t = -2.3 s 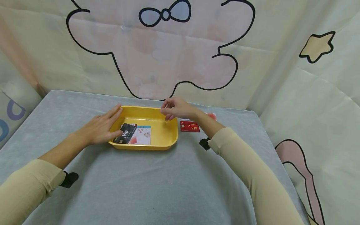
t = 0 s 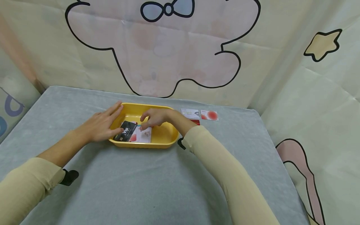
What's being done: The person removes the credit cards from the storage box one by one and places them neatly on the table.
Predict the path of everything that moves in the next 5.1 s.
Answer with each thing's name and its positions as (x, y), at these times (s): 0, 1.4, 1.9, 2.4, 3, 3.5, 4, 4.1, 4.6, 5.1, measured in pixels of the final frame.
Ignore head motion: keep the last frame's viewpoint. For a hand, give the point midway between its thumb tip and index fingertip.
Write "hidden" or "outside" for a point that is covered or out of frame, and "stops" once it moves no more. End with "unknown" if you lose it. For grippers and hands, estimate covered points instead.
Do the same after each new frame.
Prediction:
pale pink floral card: (144, 134) (147, 133) (156, 122) (179, 111) (198, 112) (208, 117) (214, 123) (214, 123) (214, 126) (212, 126)
right hand: (142, 127) (147, 125) (157, 112) (181, 102) (202, 104) (213, 112) (221, 118) (222, 119) (223, 124) (222, 125)

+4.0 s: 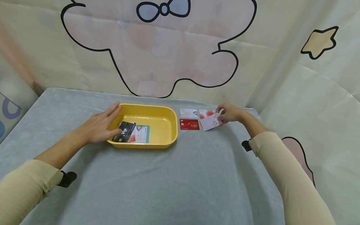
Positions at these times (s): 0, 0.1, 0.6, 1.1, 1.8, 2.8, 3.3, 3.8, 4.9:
right hand: (219, 118) (220, 118) (221, 124) (220, 124) (219, 125) (200, 106) (164, 106) (142, 110) (124, 118)

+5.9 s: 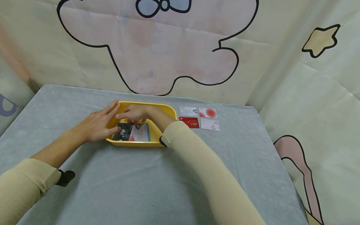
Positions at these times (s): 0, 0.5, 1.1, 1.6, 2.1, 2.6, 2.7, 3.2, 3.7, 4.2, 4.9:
black VIP card: (123, 132) (124, 132) (124, 132) (124, 132) (125, 130) (124, 130) (124, 130) (134, 131) (152, 123) (168, 118) (188, 121)
right hand: (120, 117) (120, 119) (118, 117) (122, 117) (131, 120) (128, 121) (129, 121) (139, 126) (158, 119) (176, 114) (198, 116)

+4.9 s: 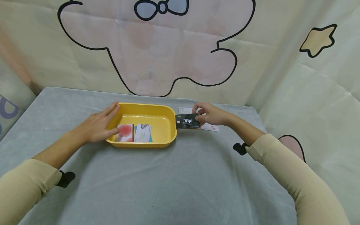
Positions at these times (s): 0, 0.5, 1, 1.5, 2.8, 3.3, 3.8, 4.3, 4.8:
black VIP card: (187, 121) (193, 132) (191, 134) (190, 135) (186, 135) stops
right hand: (197, 117) (202, 128) (200, 131) (199, 132) (175, 110) (158, 113) (154, 123) (146, 124) (142, 125)

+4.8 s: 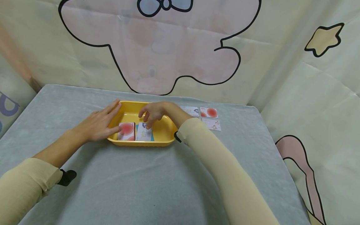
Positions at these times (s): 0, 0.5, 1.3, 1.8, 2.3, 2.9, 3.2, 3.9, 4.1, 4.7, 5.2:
white card with diamond picture: (145, 132) (144, 132) (145, 132) (148, 131) (150, 132) (163, 125) (171, 122) (200, 120) (206, 125) (215, 133) (216, 135)
right hand: (144, 124) (143, 125) (143, 125) (146, 124) (148, 125) (164, 117) (178, 114) (213, 114) (217, 120) (226, 129) (228, 133)

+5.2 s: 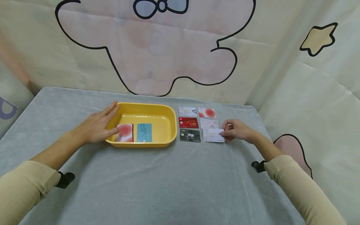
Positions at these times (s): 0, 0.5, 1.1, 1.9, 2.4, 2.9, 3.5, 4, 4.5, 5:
right hand: (226, 133) (223, 134) (223, 135) (218, 122) (192, 109) (171, 108) (157, 117) (151, 119) (145, 122) (142, 124)

